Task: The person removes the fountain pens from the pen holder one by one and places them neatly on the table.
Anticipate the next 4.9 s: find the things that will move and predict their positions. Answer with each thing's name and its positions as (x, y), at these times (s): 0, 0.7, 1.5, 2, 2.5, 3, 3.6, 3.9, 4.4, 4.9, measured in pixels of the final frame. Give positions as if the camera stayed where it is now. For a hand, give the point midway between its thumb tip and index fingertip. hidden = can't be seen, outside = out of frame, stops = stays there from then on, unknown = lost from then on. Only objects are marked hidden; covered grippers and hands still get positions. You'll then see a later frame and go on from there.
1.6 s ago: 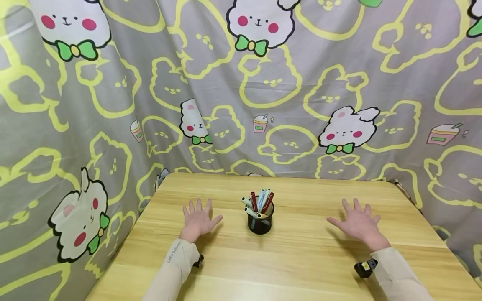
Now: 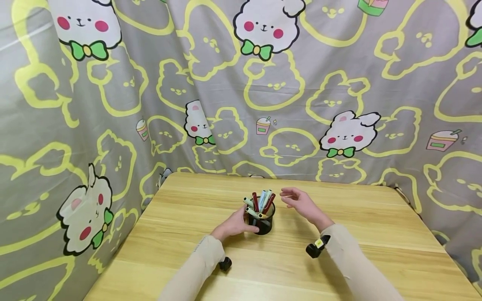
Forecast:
dark red fountain pen: (268, 204) (268, 205) (272, 201) (282, 187) (304, 186) (315, 207) (317, 217) (318, 220) stops
right hand: (282, 195) (271, 199) (277, 194) (292, 175) (311, 168) (314, 188) (314, 198) (316, 202) (316, 206) (313, 208)

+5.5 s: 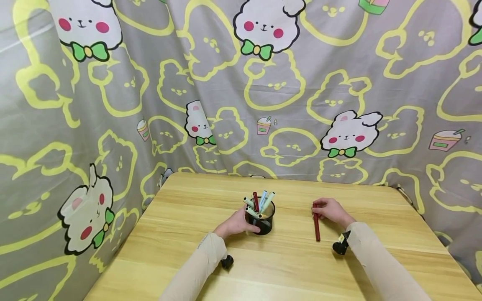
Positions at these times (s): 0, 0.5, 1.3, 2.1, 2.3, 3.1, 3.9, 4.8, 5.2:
pale green fountain pen: (268, 202) (268, 202) (268, 202) (268, 202) (267, 202) (269, 201) (280, 190) (298, 208) (294, 216)
right hand: (314, 208) (315, 209) (306, 197) (275, 194) (272, 194) (275, 190) (292, 174) (298, 186) (293, 193)

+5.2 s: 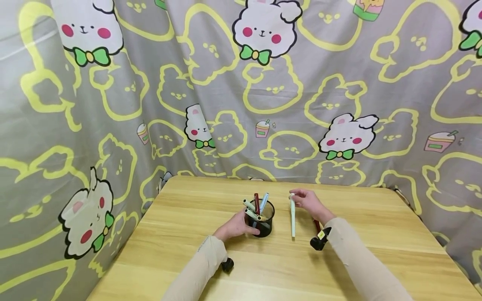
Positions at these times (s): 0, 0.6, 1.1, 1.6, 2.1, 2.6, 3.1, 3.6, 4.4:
pale green fountain pen: (293, 217) (290, 219) (288, 222) (289, 224) (287, 223) (287, 222) (288, 222) (288, 227) (288, 227)
right hand: (292, 195) (289, 201) (286, 206) (285, 207) (284, 207) (284, 208) (285, 208) (286, 204) (275, 207)

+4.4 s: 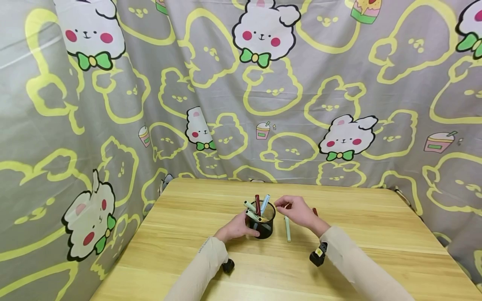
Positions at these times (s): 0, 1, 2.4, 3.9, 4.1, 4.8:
yellow fountain pen: (260, 219) (260, 220) (268, 216) (284, 196) (288, 198) (298, 209)
right hand: (276, 208) (262, 219) (269, 215) (294, 180) (296, 180) (298, 188)

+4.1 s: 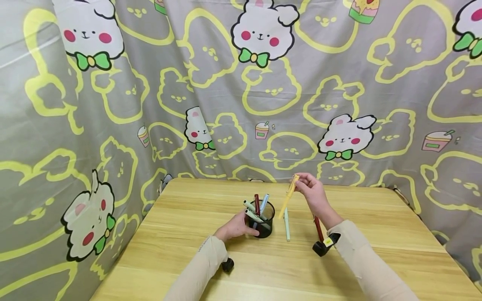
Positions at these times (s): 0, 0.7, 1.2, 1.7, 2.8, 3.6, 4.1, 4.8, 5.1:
yellow fountain pen: (288, 197) (297, 209) (299, 218) (299, 221) (297, 224) stops
right hand: (295, 179) (298, 188) (297, 198) (298, 203) (295, 208) (294, 210) (295, 211) (295, 210) (296, 207)

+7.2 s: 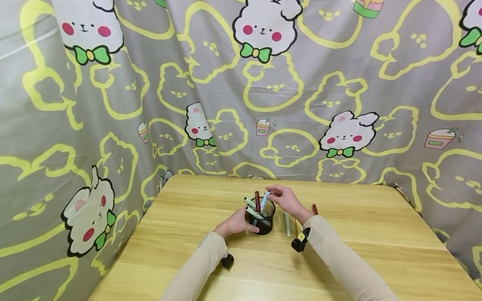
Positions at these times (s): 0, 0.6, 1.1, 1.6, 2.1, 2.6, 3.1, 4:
light blue fountain pen: (264, 201) (271, 200) (281, 193) (307, 195) (325, 211) (328, 221) stops
right hand: (267, 193) (276, 189) (291, 176) (312, 175) (324, 191) (325, 201) (322, 205) (321, 205)

